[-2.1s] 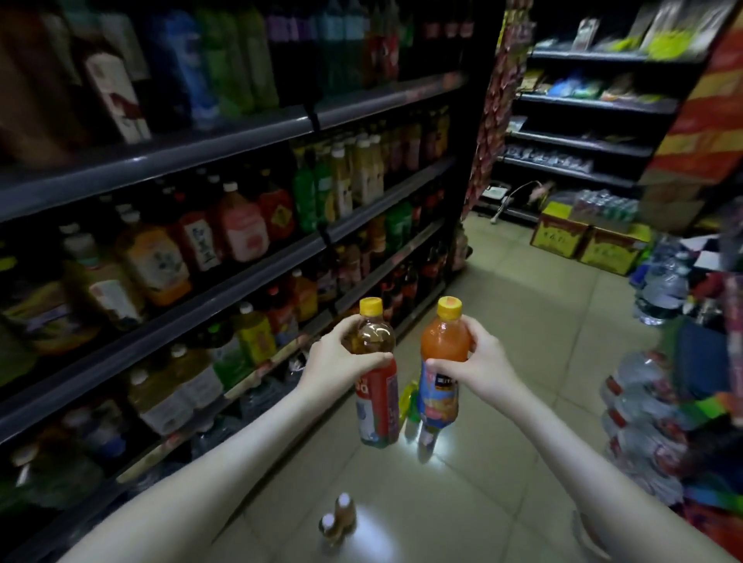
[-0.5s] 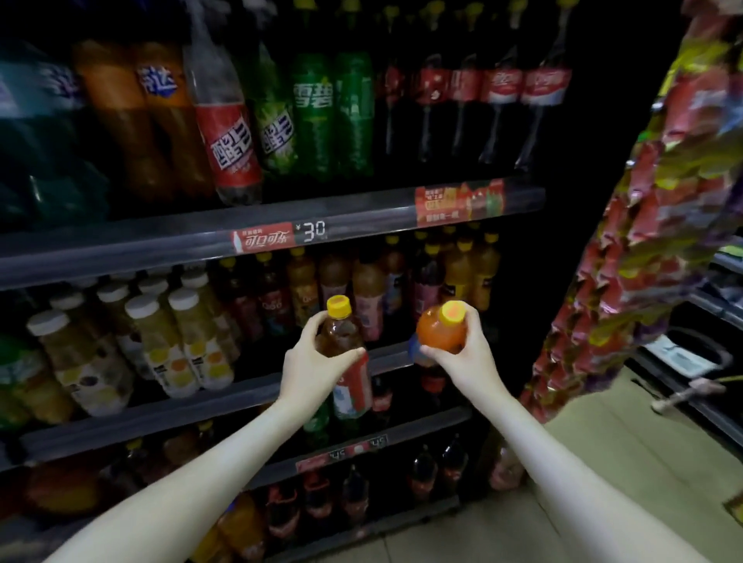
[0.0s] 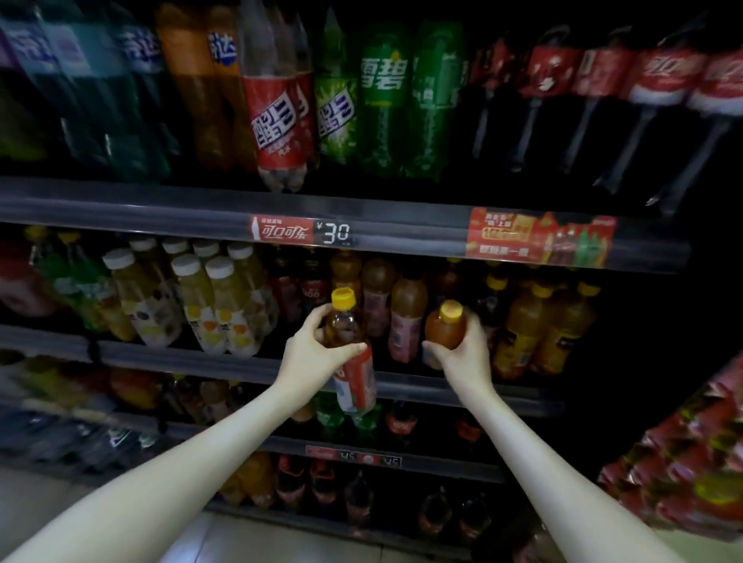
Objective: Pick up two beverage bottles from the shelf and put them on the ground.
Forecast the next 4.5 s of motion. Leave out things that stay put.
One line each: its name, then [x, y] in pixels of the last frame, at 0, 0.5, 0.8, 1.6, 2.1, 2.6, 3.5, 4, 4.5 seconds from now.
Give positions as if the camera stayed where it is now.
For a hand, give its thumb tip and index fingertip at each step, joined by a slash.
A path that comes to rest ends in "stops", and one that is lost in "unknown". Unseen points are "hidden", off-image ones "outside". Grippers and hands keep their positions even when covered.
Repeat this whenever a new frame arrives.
red-label iced tea bottle with yellow cap: [349, 354] [328, 346] [305, 323] [281, 294] [277, 299] [277, 299] hidden hidden hidden
blue-label orange drink bottle: [443, 334] [444, 319] [444, 319] [444, 319] [444, 319] hidden hidden hidden hidden
left hand: [367, 344]/[338, 304] [346, 338]/[321, 297] [321, 332]/[299, 280] [238, 334]/[223, 287] [206, 397]/[193, 355] outside outside outside outside
right hand: [421, 344]/[449, 312] [409, 331]/[443, 303] [293, 360]/[313, 318] [259, 316]/[305, 293] [228, 399]/[233, 352] outside outside outside outside

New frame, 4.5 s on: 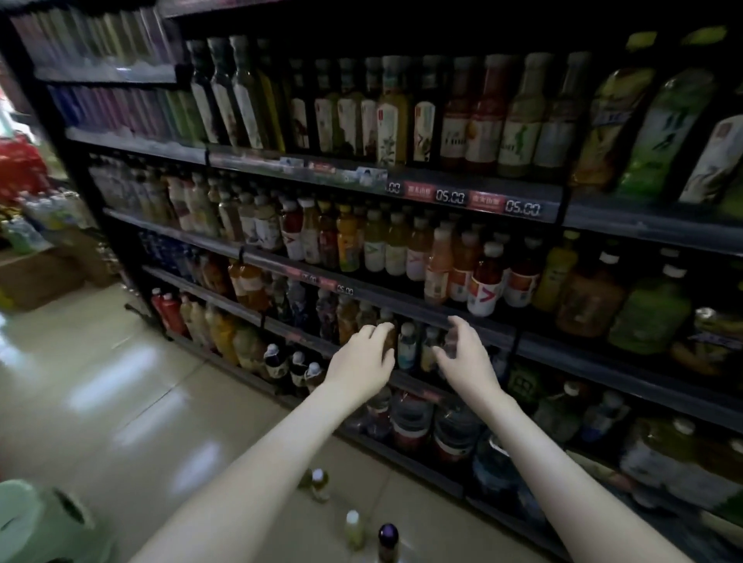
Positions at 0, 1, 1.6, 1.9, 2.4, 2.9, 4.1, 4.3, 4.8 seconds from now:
orange-label juice bottle with yellow cap: [348, 239] [349, 236] [303, 236] [270, 254] [258, 257] [391, 333] hidden hidden hidden
red-label iced tea bottle with yellow cap: [329, 237] [329, 237] [329, 237] [328, 234] [329, 239] [436, 357] hidden hidden hidden
left hand: [392, 344]/[391, 317] [296, 244]/[301, 226] [299, 252]/[296, 218] [273, 262]/[272, 243] [264, 266]/[262, 246] [389, 351]/[398, 317] unknown
right hand: [433, 342]/[450, 310] [334, 237]/[356, 237] [288, 244]/[305, 227] [312, 237]/[337, 233] [311, 237]/[330, 233] [416, 357]/[434, 350] unknown

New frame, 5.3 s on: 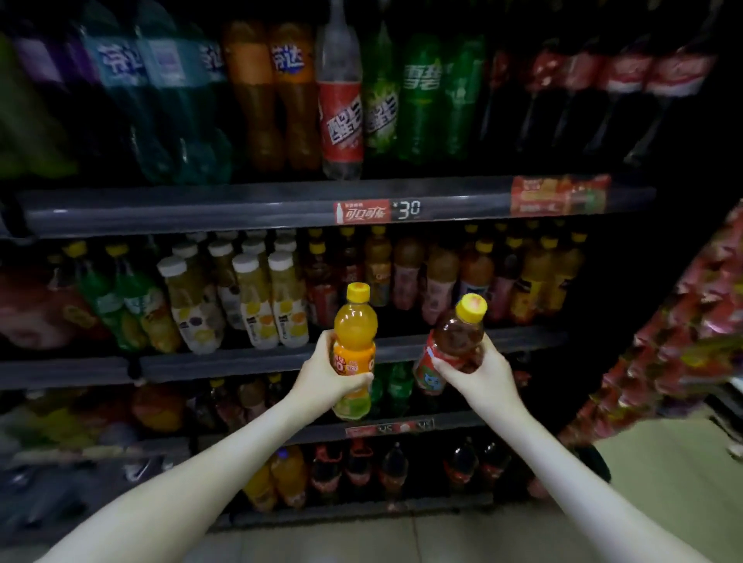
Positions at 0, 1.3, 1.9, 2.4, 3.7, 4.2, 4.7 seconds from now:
orange-label juice bottle with yellow cap: [354, 351] [344, 316] [390, 284] [384, 283] hidden hidden hidden
red-label iced tea bottle with yellow cap: [450, 345] [355, 262] [355, 262] [355, 262] hidden hidden hidden
left hand: [375, 373]/[352, 333] [362, 329]/[332, 304] [347, 324]/[333, 276] [355, 318]/[336, 275] outside outside outside
right hand: [430, 361]/[445, 332] [349, 318]/[352, 291] [375, 295]/[396, 272] [372, 307]/[396, 272] outside outside outside

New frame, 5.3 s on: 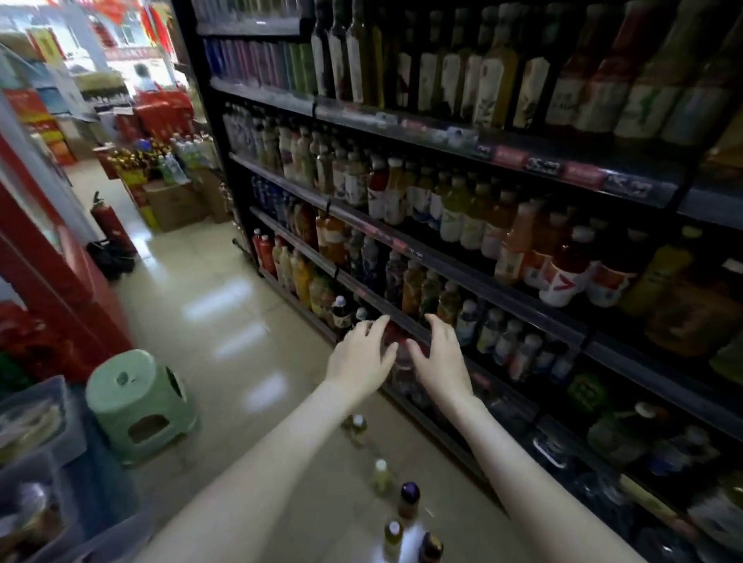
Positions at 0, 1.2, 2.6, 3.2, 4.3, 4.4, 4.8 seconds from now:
yellow juice bottle with white cap: [395, 193] [395, 190] outside hidden hidden hidden hidden
left hand: [395, 338]/[387, 309] [337, 198]/[346, 181] outside/[504, 555] unknown
right hand: [409, 334]/[428, 308] [380, 204]/[385, 206] [498, 554]/outside unknown

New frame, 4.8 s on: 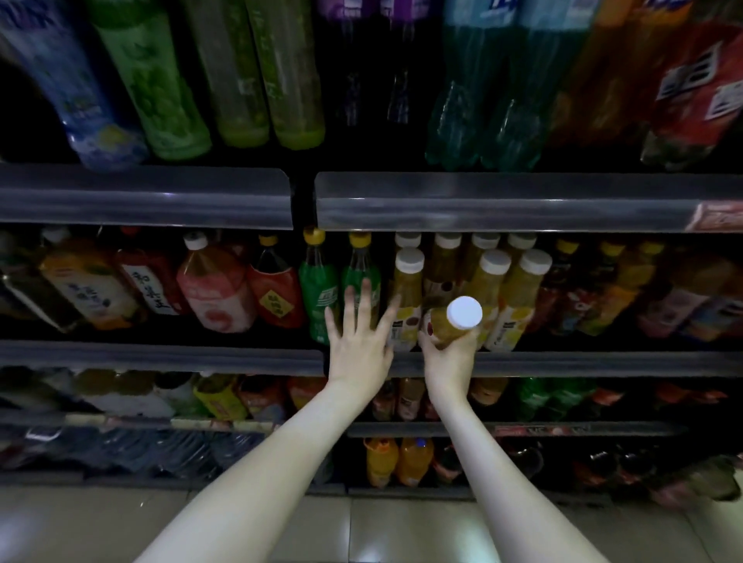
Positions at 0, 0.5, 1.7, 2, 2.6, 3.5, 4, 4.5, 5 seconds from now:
yellow juice bottle with white cap: [448, 324] [448, 302] [432, 303] [432, 303] [432, 303] hidden hidden hidden hidden
left hand: [385, 353]/[387, 296] [403, 347]/[398, 298] [149, 155]/[124, 88] [91, 94]/outside outside outside unknown
right hand: [422, 328]/[460, 315] [423, 322]/[470, 300] [210, 202]/[225, 159] [113, 136]/[129, 85] [118, 146]/[141, 86] outside outside outside outside

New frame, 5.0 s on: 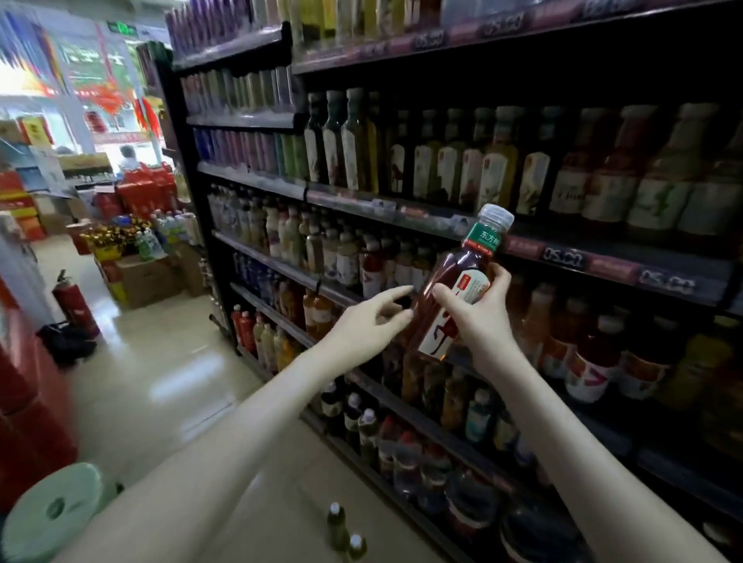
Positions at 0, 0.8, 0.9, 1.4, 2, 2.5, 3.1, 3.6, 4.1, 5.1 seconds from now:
dark tea bottle with horse label: [459, 286] [402, 151] [397, 155] [391, 157] [387, 161] [387, 161] hidden hidden hidden hidden
left hand: [413, 305]/[416, 276] [354, 166]/[346, 136] [354, 165]/[346, 138] [365, 174]/[346, 142] [422, 184]/[426, 146] [567, 211]/[582, 166] [583, 223]/[609, 172] [671, 239]/[692, 175] outside outside
right hand: [434, 283]/[483, 257] [384, 154]/[421, 137] [379, 156]/[415, 139] [374, 175]/[405, 137] [426, 162]/[438, 134] [638, 205]/[699, 166] outside [696, 194]/outside outside unknown

